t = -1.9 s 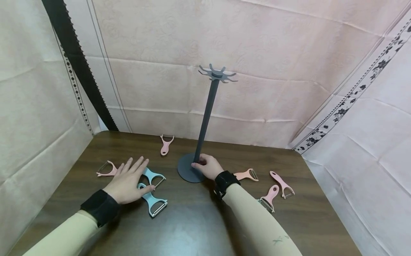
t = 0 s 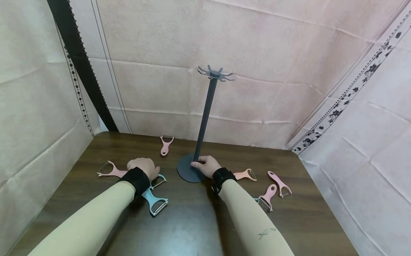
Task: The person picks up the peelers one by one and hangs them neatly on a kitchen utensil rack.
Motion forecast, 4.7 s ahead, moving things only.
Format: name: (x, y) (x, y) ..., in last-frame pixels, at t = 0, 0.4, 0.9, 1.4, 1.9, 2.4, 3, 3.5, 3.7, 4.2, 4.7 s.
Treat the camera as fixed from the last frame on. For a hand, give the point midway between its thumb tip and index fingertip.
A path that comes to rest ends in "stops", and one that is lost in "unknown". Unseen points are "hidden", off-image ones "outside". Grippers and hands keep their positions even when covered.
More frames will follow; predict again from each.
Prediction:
light blue peeler: (159, 178) (158, 184) (155, 167) (152, 150) (161, 122) (192, 103) (202, 96) (204, 97) (204, 98) (202, 97) (205, 97)
left hand: (153, 170) (155, 173) (151, 170) (146, 158) (160, 121) (191, 102) (201, 96) (201, 99) (201, 101) (194, 106) (184, 129)

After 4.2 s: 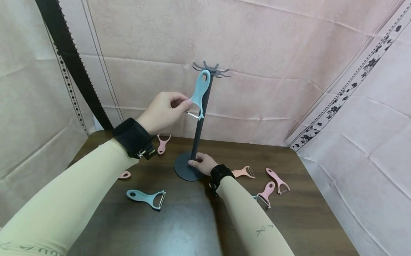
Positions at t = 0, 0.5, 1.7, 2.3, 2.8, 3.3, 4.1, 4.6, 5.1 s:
light blue peeler: (147, 198) (147, 198) (148, 198) (148, 200) (145, 200) (146, 194) (146, 162) (146, 134) (162, 114)
left hand: (190, 104) (180, 128) (137, 196) (136, 197) (132, 198) (135, 189) (138, 156) (142, 123) (159, 100)

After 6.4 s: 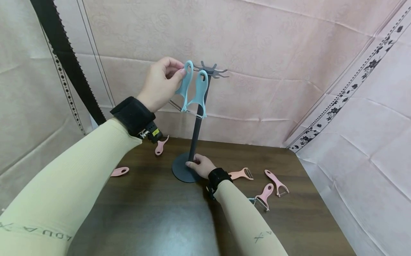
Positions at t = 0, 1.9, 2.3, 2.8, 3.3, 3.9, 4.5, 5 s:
light blue peeler: (184, 87) (193, 90) stops
pink peeler: (117, 172) (117, 172) (115, 174) (113, 173) (109, 177) (112, 175) (116, 171) (116, 169)
left hand: (183, 70) (114, 170) (109, 176) (104, 177) (104, 173) (105, 176) (107, 172) (106, 170)

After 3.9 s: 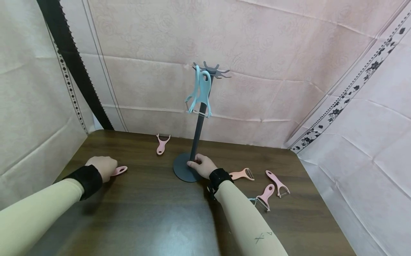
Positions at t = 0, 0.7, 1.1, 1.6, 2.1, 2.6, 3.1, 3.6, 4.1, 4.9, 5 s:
pink peeler: (118, 171) (120, 166) (117, 165) (127, 151) (156, 113) (170, 86) (188, 74) (198, 63) (203, 65) stops
left hand: (108, 174) (109, 171) (108, 168) (119, 153) (154, 116) (169, 89) (185, 78) (194, 78) (195, 83) (195, 87) (195, 88)

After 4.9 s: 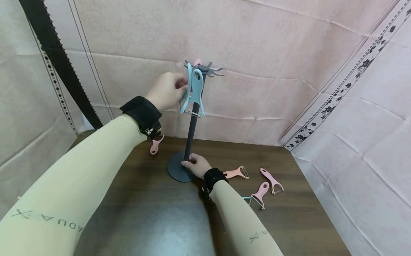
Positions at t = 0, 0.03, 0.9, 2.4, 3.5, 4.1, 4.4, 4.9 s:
pink peeler: (155, 144) (155, 144) (155, 144) (156, 145) (156, 144) (160, 151) stops
left hand: (187, 86) (187, 86) (186, 86) (152, 143) (153, 151) (157, 153) (157, 150) (154, 153)

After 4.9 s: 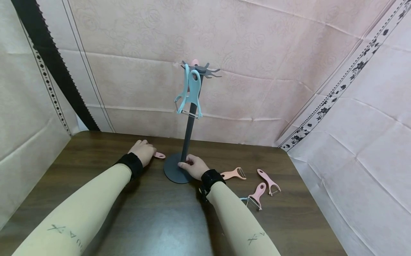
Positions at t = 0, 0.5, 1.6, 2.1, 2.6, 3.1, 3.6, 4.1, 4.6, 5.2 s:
pink peeler: (157, 154) (158, 155) (150, 127) (160, 107) (171, 88) (174, 76) (179, 71) (182, 78) stops
left hand: (151, 155) (150, 156) (148, 130) (160, 113) (169, 93) (172, 82) (177, 77) (180, 85) (178, 86) (168, 94)

